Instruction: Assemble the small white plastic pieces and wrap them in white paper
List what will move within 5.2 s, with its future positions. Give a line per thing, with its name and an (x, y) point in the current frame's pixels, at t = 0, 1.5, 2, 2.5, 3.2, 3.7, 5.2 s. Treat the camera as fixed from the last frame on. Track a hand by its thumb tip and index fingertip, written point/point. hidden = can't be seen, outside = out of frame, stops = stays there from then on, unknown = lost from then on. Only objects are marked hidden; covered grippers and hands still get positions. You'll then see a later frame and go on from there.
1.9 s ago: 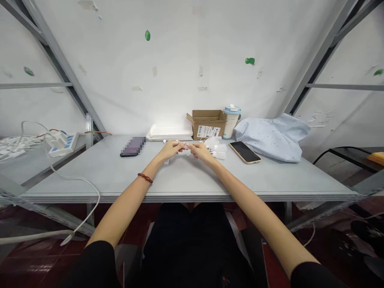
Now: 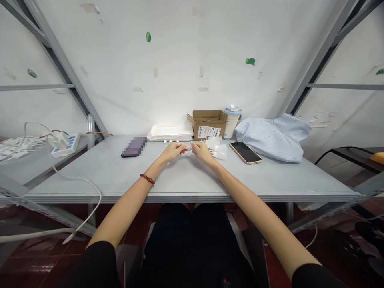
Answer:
small translucent bag: (188, 149) (198, 146) hidden hidden hidden hidden hidden
small translucent bag: hidden (167, 160) (167, 160) (171, 160) (179, 155) (177, 152) (182, 151)
small white plastic piece: (165, 142) hidden hidden hidden (166, 140) (178, 145) (180, 147)
left hand: (190, 144)/(184, 153) (162, 145)/(168, 142) (164, 147)/(172, 143) (166, 148)/(173, 145) (166, 139)/(165, 142) (179, 143)/(175, 147) (182, 149)/(182, 148)
right hand: (189, 140)/(195, 151) (201, 144)/(202, 143) (170, 164)/(164, 159) (171, 162)/(168, 161) (179, 157)/(176, 155) (183, 158)/(179, 159) (187, 150)/(186, 149)

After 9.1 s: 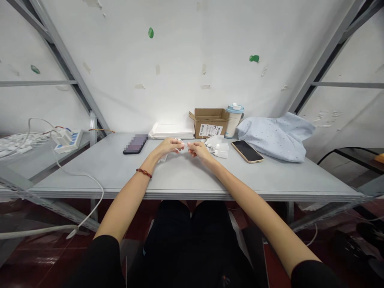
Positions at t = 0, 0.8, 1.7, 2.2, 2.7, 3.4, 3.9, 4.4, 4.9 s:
small translucent bag: (185, 149) (187, 150) (185, 149) (186, 148) (193, 146) hidden hidden hidden hidden
small translucent bag: hidden hidden hidden hidden (164, 157) (164, 157) (164, 157) (164, 159) (174, 157)
left hand: (186, 145)/(184, 148) (187, 147)/(184, 151) (188, 142)/(182, 150) (188, 144)/(184, 150) (178, 135)/(177, 141) (172, 142)/(178, 140) (175, 140)/(179, 141) (167, 145)/(170, 145) (164, 147)/(165, 147)
right hand: (186, 143)/(190, 149) (186, 142)/(193, 150) (184, 142)/(190, 150) (187, 143)/(192, 151) (193, 136)/(197, 147) (191, 144)/(192, 139) (168, 159)/(165, 153) (166, 159)/(162, 157) (174, 157)/(173, 159)

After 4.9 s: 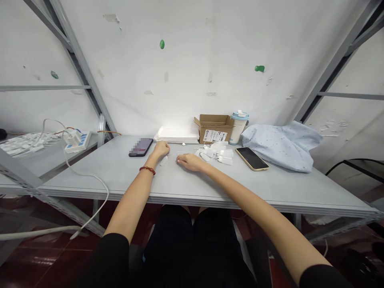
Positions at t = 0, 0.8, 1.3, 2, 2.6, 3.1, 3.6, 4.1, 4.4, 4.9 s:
small translucent bag: (178, 162) (183, 153) (185, 152) (189, 152) stops
left hand: (169, 151)/(170, 151) (184, 145)/(184, 145) (186, 147)/(185, 148) (186, 149)/(186, 145) (191, 147)/(186, 151) (191, 145)/(188, 148) (190, 150)/(188, 150) (190, 147)/(187, 148) (191, 148)/(188, 149) (192, 144)/(187, 152)
right hand: (179, 161)/(177, 164) (188, 159)/(182, 157) (190, 154)/(187, 155) (193, 148)/(195, 148) (193, 147)/(197, 148) (193, 147)/(196, 148) (192, 146)/(197, 148) (191, 149)/(192, 148) (191, 145)/(196, 153) (191, 146)/(191, 147)

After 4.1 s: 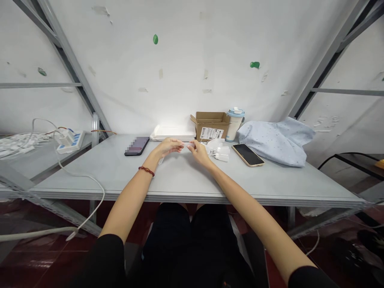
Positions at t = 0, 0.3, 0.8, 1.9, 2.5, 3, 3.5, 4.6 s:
small translucent bag: (186, 148) (187, 148) (186, 147) (185, 147) (189, 149) (200, 146) hidden hidden
small white plastic piece: hidden hidden hidden hidden hidden (180, 142) hidden (170, 139)
left hand: (186, 144)/(183, 146) (187, 146)/(184, 146) (188, 141)/(184, 149) (188, 139)/(182, 148) (190, 143)/(185, 150) (177, 144)/(181, 144) unknown
right hand: (188, 146)/(189, 146) (188, 142)/(193, 151) (188, 144)/(188, 145) (185, 146)/(186, 146) (189, 142)/(194, 151) (205, 143)/(204, 142) (200, 144)/(199, 141) (161, 160)/(160, 160)

